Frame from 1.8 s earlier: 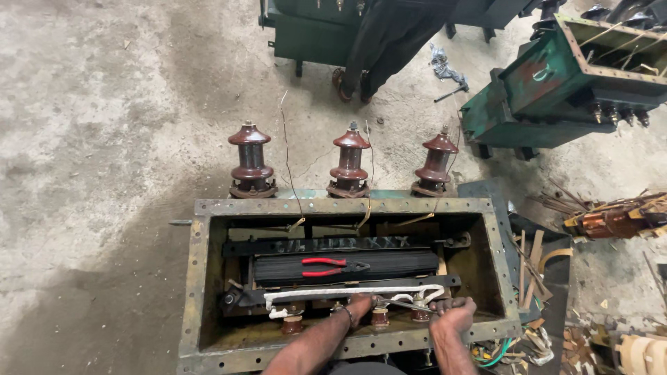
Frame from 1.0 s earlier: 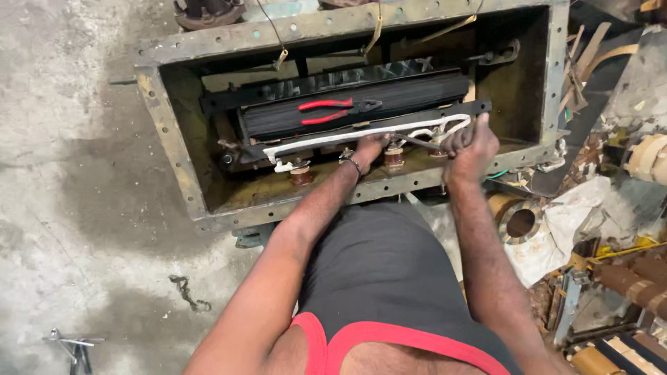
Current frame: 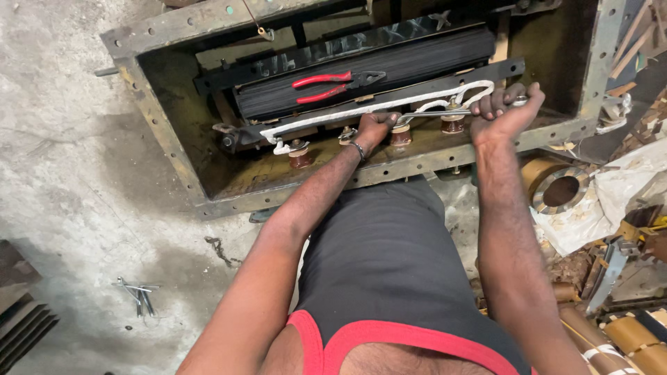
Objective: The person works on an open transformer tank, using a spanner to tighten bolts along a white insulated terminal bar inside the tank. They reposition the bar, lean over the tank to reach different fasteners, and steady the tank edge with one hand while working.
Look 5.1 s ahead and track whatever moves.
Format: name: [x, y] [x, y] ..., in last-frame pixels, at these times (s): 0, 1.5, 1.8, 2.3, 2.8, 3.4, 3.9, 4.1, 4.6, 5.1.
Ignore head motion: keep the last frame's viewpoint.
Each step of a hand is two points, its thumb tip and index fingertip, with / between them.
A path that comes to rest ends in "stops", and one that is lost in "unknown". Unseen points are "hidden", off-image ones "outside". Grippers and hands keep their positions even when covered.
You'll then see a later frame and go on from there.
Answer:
silver ring spanner: [456, 111] [475, 95] [477, 94] [475, 105] [479, 104] [477, 121] [453, 129] [455, 126] [480, 100] [477, 94]
left hand: [402, 111]/[404, 112] [416, 105]/[418, 105] [415, 109]/[412, 112] [411, 110]/[409, 112] [415, 116]/[412, 113] [420, 115]/[423, 112] [421, 112]/[427, 111] [420, 110]/[427, 109] [418, 110]/[420, 109] [412, 116]/[408, 115]
right hand: [542, 80]/[512, 99] [573, 26]/[535, 62] [581, 30]/[541, 52] [571, 56]/[544, 75] [588, 52]/[553, 73] [579, 99]/[543, 115] [539, 117]/[503, 134] [543, 110]/[507, 129] [587, 36]/[548, 70] [578, 31]/[542, 45]

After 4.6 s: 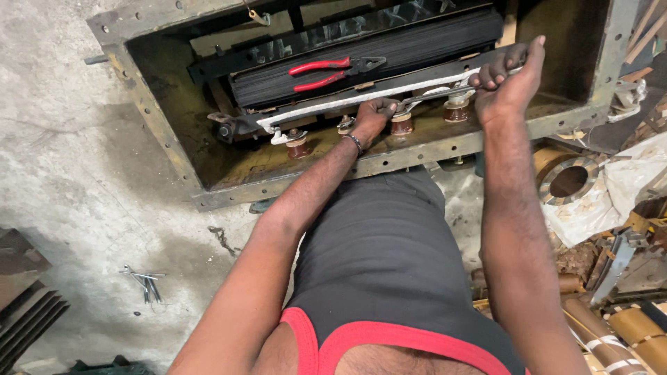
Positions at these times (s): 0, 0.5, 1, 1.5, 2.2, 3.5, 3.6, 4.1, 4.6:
silver ring spanner: [459, 90] [457, 83] [454, 86] [457, 97] [458, 109] [452, 83] [450, 82] [453, 90] [455, 99]
left hand: [403, 98]/[405, 98] [397, 104]/[394, 103] [396, 104]/[395, 102] [400, 106]/[399, 103] [404, 104]/[404, 100] [396, 109]/[388, 111] [395, 109]/[387, 111] [396, 113]/[380, 112] [397, 114]/[391, 111]
right hand: [552, 30]/[516, 62] [549, 24]/[515, 38] [550, 32]/[515, 48] [548, 56]/[521, 70] [550, 89]/[521, 101] [537, 30]/[500, 35] [532, 34]/[496, 36] [523, 43]/[507, 45] [543, 49]/[520, 51]

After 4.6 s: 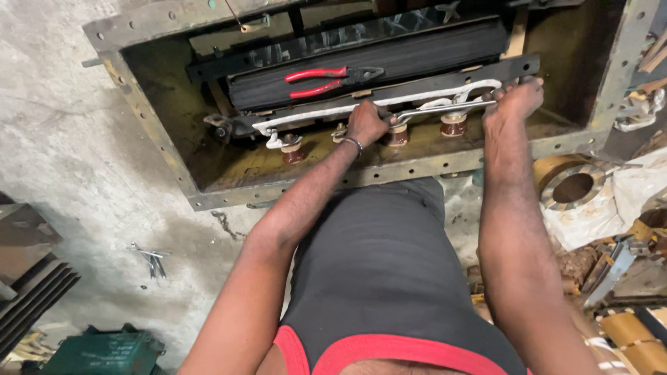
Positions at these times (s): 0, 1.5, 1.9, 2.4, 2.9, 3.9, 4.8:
silver ring spanner: [456, 107] [458, 83] [419, 101] [392, 98] [401, 101] [360, 126] [535, 153]
left hand: [397, 118]/[391, 114] [380, 85]/[379, 78] [316, 109]/[313, 104] [331, 101]/[327, 98] [346, 112]/[341, 110] [354, 115]/[352, 109] [351, 113]/[342, 107]
right hand: [549, 63]/[525, 64] [542, 57]/[528, 61] [476, 93]/[481, 89] [432, 71]/[437, 67] [443, 69]/[448, 65] [347, 140]/[353, 130] [611, 208]/[618, 186]

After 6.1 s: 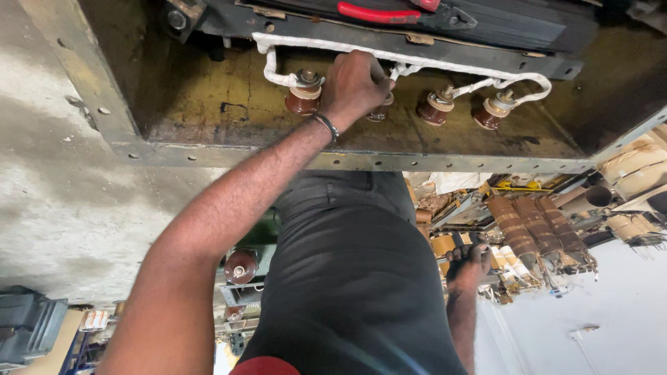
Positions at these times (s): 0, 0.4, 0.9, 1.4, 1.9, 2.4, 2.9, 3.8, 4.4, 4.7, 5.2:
silver ring spanner: [464, 253] [476, 248] [454, 234] [425, 207] [447, 198] [473, 213] [558, 273] [291, 161] [147, 213] [142, 214] [167, 182]
left hand: [387, 88]/[377, 89] [387, 83]/[388, 79] [379, 72]/[373, 73] [366, 47]/[345, 38] [383, 48]/[379, 32] [445, 211]/[438, 193] [527, 283]/[532, 275] [296, 187]/[282, 197] [173, 225]/[159, 237] [172, 235]/[158, 249] [190, 196]/[166, 215]
right hand: [482, 242]/[480, 235] [482, 236]/[482, 237] [459, 223]/[463, 222] [428, 195]/[426, 195] [462, 183]/[455, 182] [512, 245]/[511, 216] [434, 154]/[423, 147] [403, 109]/[392, 102] [414, 64]/[408, 48] [409, 60]/[406, 43] [388, 86]/[400, 71]

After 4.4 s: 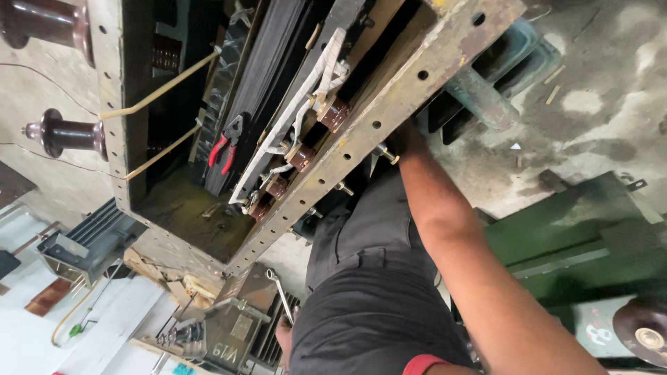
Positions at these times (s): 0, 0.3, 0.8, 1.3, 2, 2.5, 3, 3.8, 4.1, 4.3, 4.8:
silver ring spanner: [285, 302] [283, 303] [278, 283] [323, 246] [393, 241] [382, 254] [543, 269] [623, 242] [632, 231] [625, 230] [560, 239]
left hand: [300, 307]/[303, 316] [302, 314]/[305, 325] [292, 287]/[291, 302] [300, 256]/[302, 247] [373, 239]/[382, 220] [313, 183]/[316, 165] [307, 111]/[305, 104] [311, 106]/[308, 105] [312, 108]/[312, 97] [308, 99]/[311, 98] [299, 102]/[301, 104]
right hand: [378, 81]/[373, 75] [370, 86]/[367, 75] [381, 117]/[383, 94] [424, 161]/[424, 149] [387, 232]/[373, 225] [388, 259]/[394, 257] [568, 288]/[578, 274] [658, 247]/[651, 242] outside/[649, 230] [652, 232]/[646, 224] [585, 239]/[577, 232]

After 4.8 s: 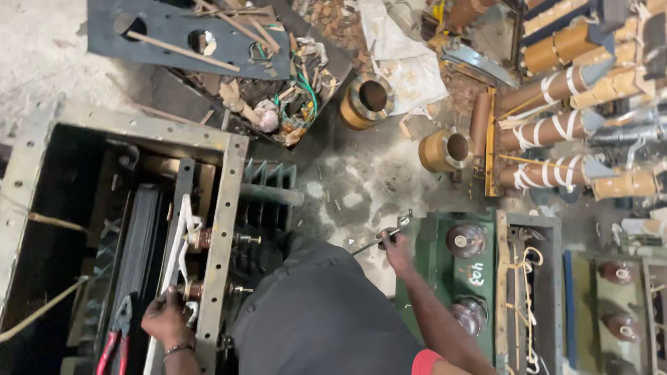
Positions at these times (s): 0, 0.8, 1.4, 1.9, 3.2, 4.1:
silver ring spanner: [377, 241] [379, 260] [381, 265] [378, 265] [382, 259] [380, 259]
left hand: [171, 286]/[173, 290] [170, 275]/[175, 279] [173, 272]/[176, 279] [162, 279]/[167, 277] [176, 264]/[184, 267] [169, 268]/[177, 268]
right hand: [381, 230]/[379, 232] [384, 249]/[380, 253] stops

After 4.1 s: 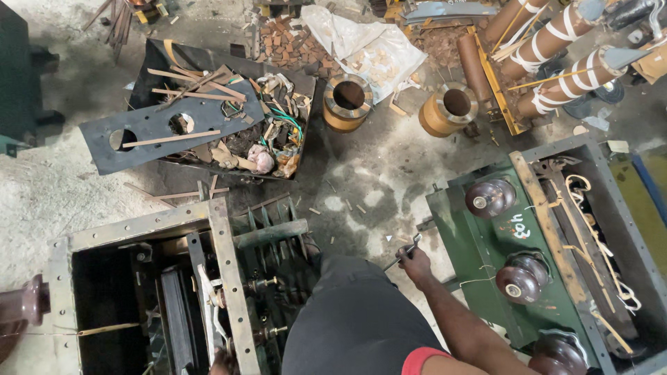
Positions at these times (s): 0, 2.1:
silver ring spanner: [401, 255] [336, 219]
left hand: [214, 336]/[222, 332] [220, 333]/[222, 348]
right hand: [398, 248]/[397, 252] [327, 160]/[332, 166]

